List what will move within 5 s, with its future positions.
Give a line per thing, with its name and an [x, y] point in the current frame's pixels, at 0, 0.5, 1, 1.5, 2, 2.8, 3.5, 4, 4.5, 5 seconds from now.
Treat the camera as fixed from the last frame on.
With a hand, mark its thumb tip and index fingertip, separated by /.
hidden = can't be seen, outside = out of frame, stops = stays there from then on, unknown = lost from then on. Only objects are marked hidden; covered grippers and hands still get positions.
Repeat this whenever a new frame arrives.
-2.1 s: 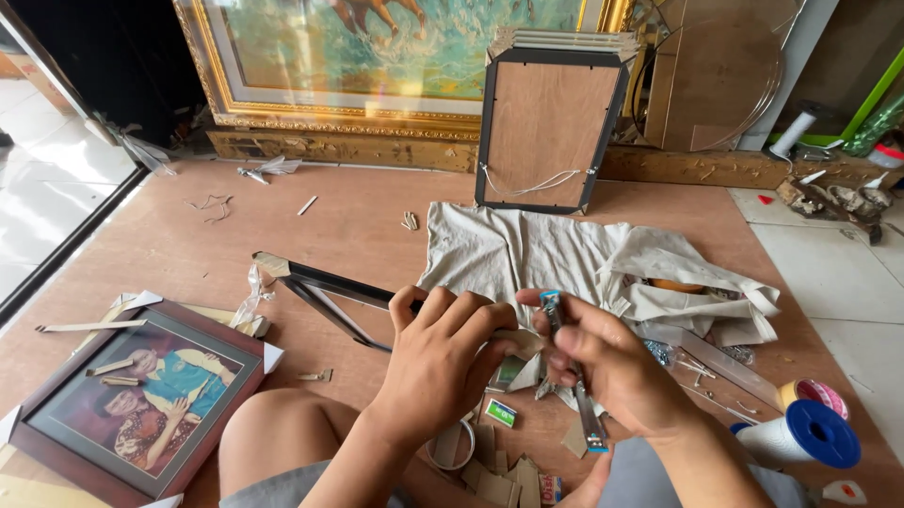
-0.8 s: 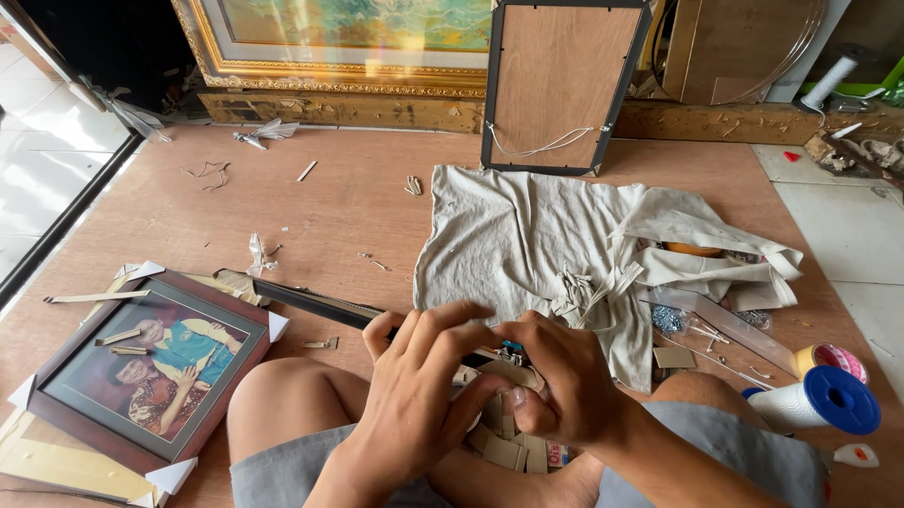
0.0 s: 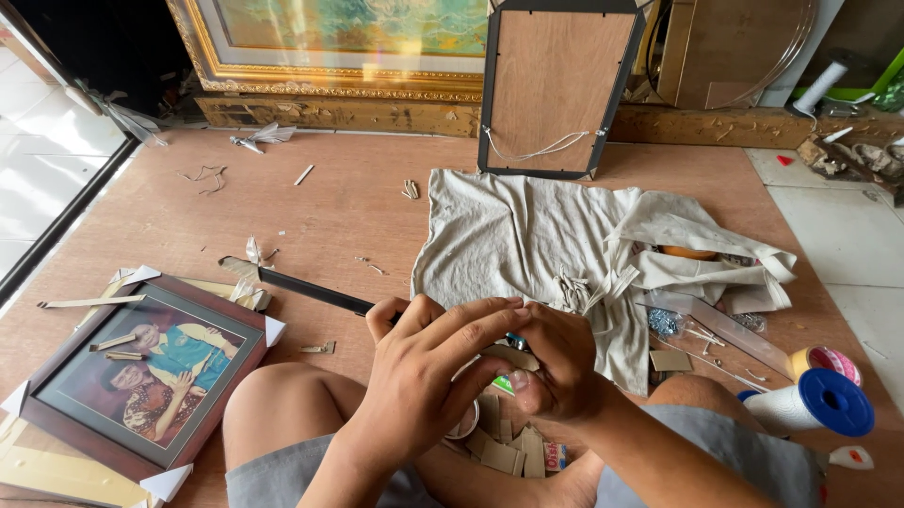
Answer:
black picture frame with white mat and no photo: [360, 306] [410, 290] [441, 251] [486, 247] [488, 212] [456, 233] [532, 204] [544, 170] [549, 154] [534, 107]
metal stapler with blue ends: [517, 343] [572, 353] [569, 332] stops
left hand: [508, 355]/[525, 313] [317, 235]/[226, 216] [329, 234]/[342, 238] [414, 235]/[434, 242] [424, 234]/[445, 226] [371, 209]/[439, 217] [353, 200]/[397, 192] [337, 201]/[372, 190] [337, 199]/[373, 189] [350, 206]/[383, 199]
right hand: [519, 366]/[504, 334] [548, 310]/[563, 266] [491, 332]/[494, 334] [558, 289]/[557, 285] [519, 270]/[528, 252] [453, 287]/[442, 272] [571, 247]/[521, 217] [561, 187]/[528, 168] [553, 152]/[530, 142] [554, 77]/[545, 35]

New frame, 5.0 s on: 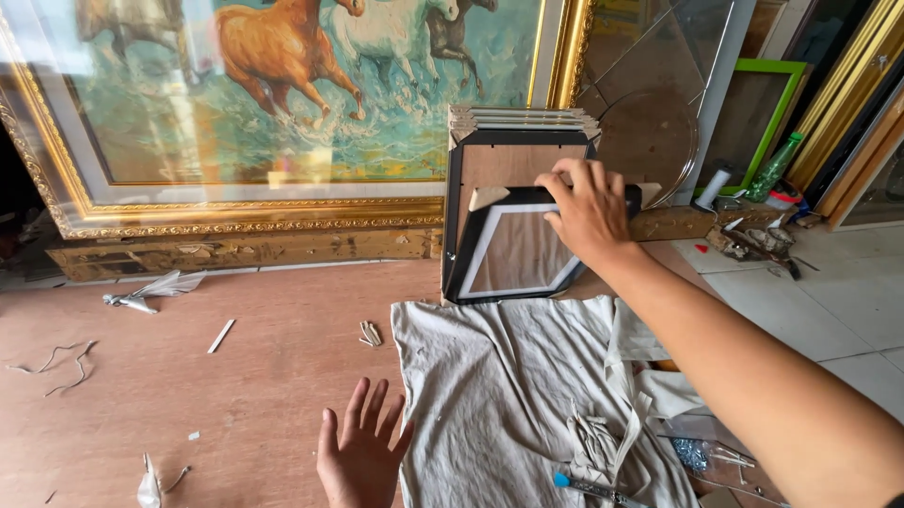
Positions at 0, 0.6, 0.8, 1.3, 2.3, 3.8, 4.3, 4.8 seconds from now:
black picture frame with white mat and no photo: [530, 247] [525, 227] stops
off-white cloth: [551, 402] [550, 393] [544, 386] [597, 394] [566, 414] [666, 480] [723, 476] [665, 440]
red-brown framed photo of a couple: hidden hidden hidden hidden outside outside [458, 503] [450, 499]
left hand: [330, 409]/[367, 381] [422, 471]/[425, 420] [424, 467]/[437, 434] [442, 461]/[451, 443] [224, 462]/[278, 460] outside outside outside/[393, 494]
right hand: [551, 218]/[543, 181] [497, 245]/[516, 232] [484, 234]/[514, 234] [478, 249]/[493, 246] [340, 455]/[340, 460] outside/[564, 474] [577, 464]/[577, 447] [503, 444]/[485, 420]

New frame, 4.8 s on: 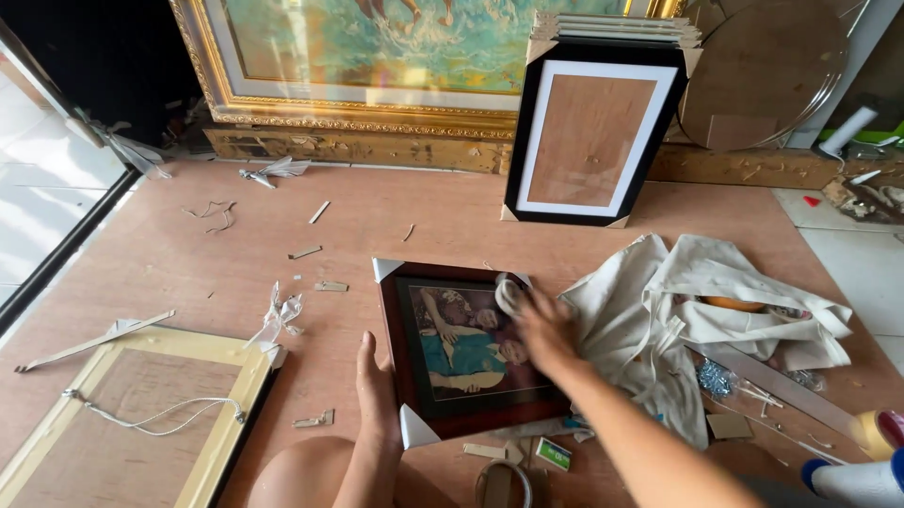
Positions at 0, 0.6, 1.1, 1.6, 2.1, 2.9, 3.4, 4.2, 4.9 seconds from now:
off-white cloth: [657, 325] [659, 335] [661, 347] [702, 334] [506, 378] stops
red-brown framed photo of a couple: [472, 343] [476, 339] [479, 347] [489, 361] [548, 346] [628, 243] [639, 104] [469, 222] [469, 222]
black framed portrait with tan taped back: [134, 423] [134, 423] [134, 423] [134, 423] [134, 423] [134, 423] [134, 423] [134, 423] [157, 445]
left hand: [370, 332]/[429, 324] [359, 323]/[399, 295] [391, 325]/[413, 312] [401, 342]/[417, 338] [355, 330]/[413, 314] [359, 320]/[389, 301] [366, 312]/[394, 297] [292, 378]/[289, 362] outside
right hand: [528, 327]/[517, 307] [449, 333]/[439, 309] [425, 440]/[411, 392] [679, 373]/[685, 340] [646, 330]/[619, 329] [615, 275]/[617, 275] [653, 141]/[635, 149] [337, 306]/[326, 314] [210, 428]/[238, 432]

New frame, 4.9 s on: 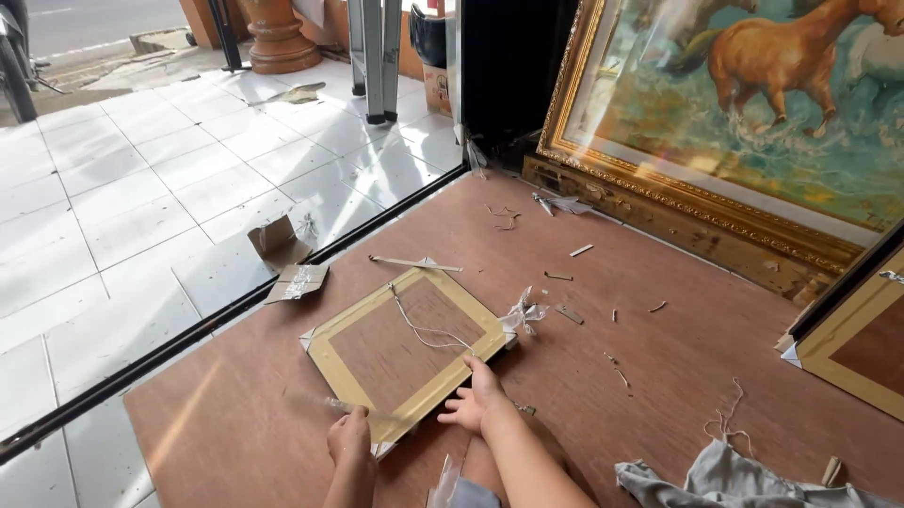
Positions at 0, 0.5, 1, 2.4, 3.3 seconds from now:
off-white cloth: [734, 483] [734, 483] [734, 483] outside outside
black framed portrait with tan taped back: [407, 346] [406, 348] [408, 337] [853, 424] [786, 346]
long dark brown strip: [346, 406] [344, 382] [335, 432] [449, 262] [449, 262]
left hand: [364, 411]/[364, 418] [363, 422]/[331, 428] [356, 405]/[342, 401] [689, 357]/[701, 373] [657, 316]/[702, 337]
right hand: [463, 355]/[465, 370] [461, 359]/[460, 384] [437, 357]/[438, 357] outside [788, 478]/[797, 465]

